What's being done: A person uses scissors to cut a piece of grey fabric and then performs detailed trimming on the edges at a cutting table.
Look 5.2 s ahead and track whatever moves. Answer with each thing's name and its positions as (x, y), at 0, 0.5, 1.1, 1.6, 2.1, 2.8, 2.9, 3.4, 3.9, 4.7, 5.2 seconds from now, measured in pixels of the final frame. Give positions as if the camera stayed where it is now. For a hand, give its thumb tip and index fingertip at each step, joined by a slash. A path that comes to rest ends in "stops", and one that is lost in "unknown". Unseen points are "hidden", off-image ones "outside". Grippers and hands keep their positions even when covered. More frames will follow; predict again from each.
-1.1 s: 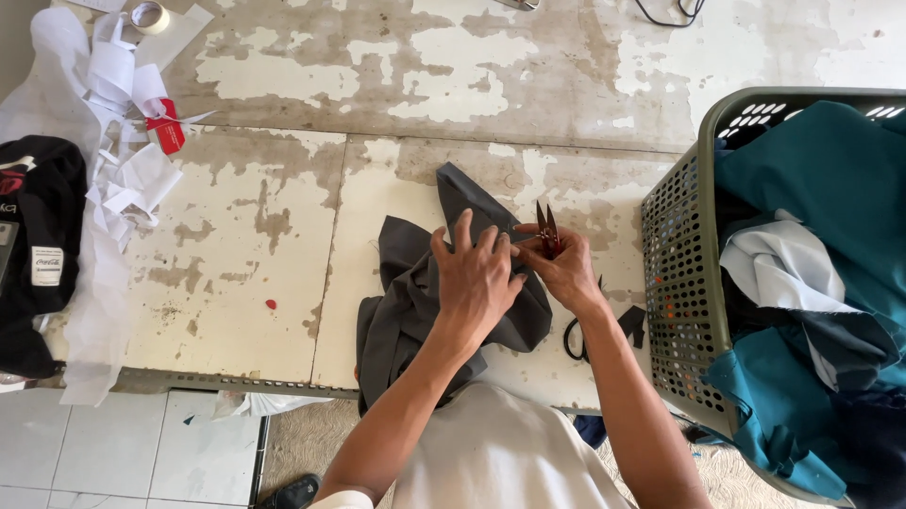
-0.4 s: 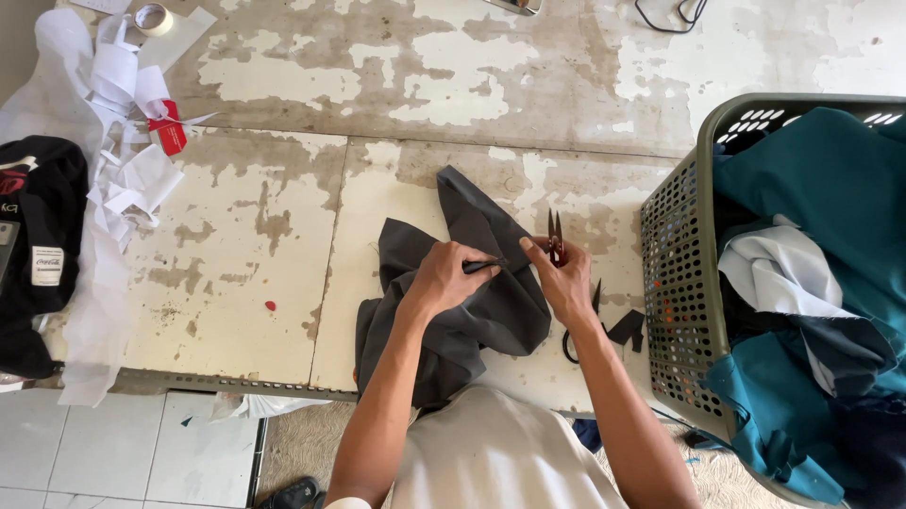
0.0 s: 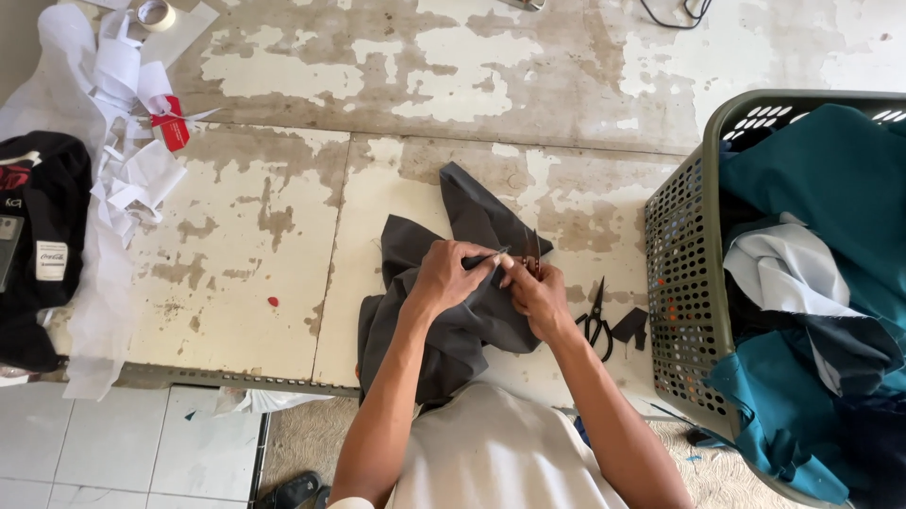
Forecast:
red thread snips: (532, 256) (526, 247) (540, 225) (540, 235) (518, 255) (529, 245) (529, 245) (538, 243) (548, 255) (529, 262) (533, 244)
left hand: (497, 256)/(500, 250) (498, 267)/(496, 271) (507, 270)/(511, 267) (506, 270)/(509, 266) (497, 275)/(498, 274) (511, 274)/(510, 269) (508, 269)/(508, 269) (497, 257)/(502, 264) (501, 258)/(503, 262) (499, 251)/(502, 250) (505, 286)/(490, 256)
right hand: (504, 256)/(504, 281) (492, 254)/(499, 258) (501, 229)/(504, 237) (513, 237)/(515, 246) (490, 261)/(499, 277) (492, 247)/(495, 255) (491, 246)/(494, 254) (548, 232)/(514, 246) (523, 255)/(517, 265) (502, 276)/(501, 275) (505, 254)/(507, 262)

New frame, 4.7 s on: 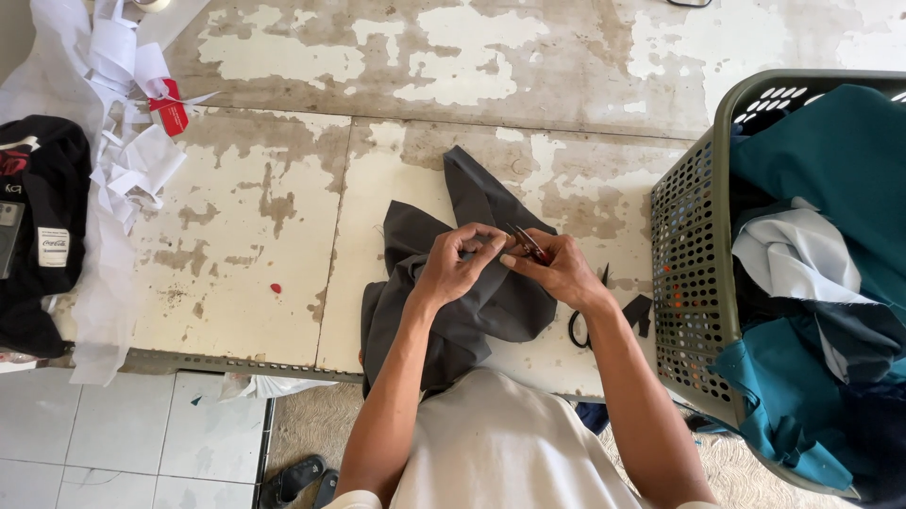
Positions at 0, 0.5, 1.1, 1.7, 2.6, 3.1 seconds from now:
red thread snips: (534, 247) (538, 230) (537, 222) (537, 218) (537, 256) (539, 256)
left hand: (503, 236)/(507, 235) (510, 272)/(494, 241) (518, 260)/(511, 237) (503, 239)/(505, 242) (500, 236)/(503, 240) (505, 241)/(502, 249)
right hand: (506, 261)/(505, 261) (509, 240)/(511, 248) (507, 231)/(509, 236) (540, 212)/(514, 232) (518, 259)/(513, 250) (520, 260)/(514, 263)

